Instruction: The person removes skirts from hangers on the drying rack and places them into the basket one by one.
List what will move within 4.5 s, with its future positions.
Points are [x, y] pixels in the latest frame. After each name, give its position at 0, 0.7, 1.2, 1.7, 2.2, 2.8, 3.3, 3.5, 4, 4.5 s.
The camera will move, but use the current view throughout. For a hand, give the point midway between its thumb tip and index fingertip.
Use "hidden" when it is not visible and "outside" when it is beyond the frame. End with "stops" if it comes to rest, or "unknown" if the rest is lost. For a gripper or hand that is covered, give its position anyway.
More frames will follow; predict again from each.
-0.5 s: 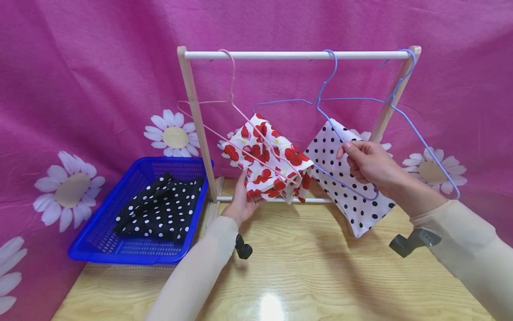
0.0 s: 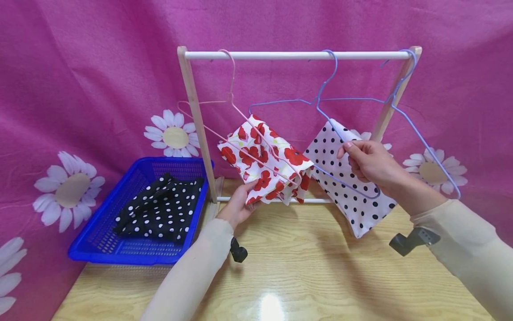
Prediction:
white skirt with red flowers: [267, 160] [264, 161] [264, 161] [267, 162] [270, 168] [270, 173] [268, 175] [267, 177] [265, 181] [264, 184]
blue wire hanger: [315, 133] [314, 133] [314, 133] [314, 133] [314, 132] [311, 132] [308, 132] [306, 133] stops
left hand: [264, 180] [260, 176] [258, 168] [264, 173] [267, 177] [268, 184] [267, 187] [267, 188] [266, 192] [263, 196]

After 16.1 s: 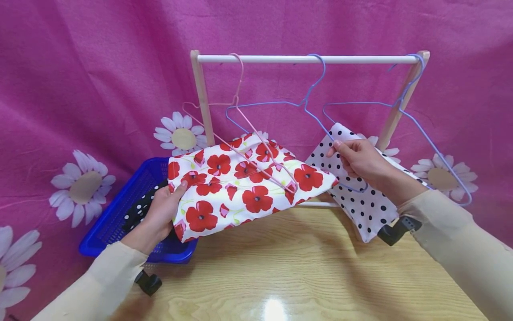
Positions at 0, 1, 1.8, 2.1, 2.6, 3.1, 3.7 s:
white skirt with red flowers: [241, 185] [248, 194] [243, 190] [239, 187] [220, 216] [221, 213] [218, 207]
left hand: [193, 181] [207, 207] [195, 193] [191, 190] [196, 190] [201, 185] [198, 174]

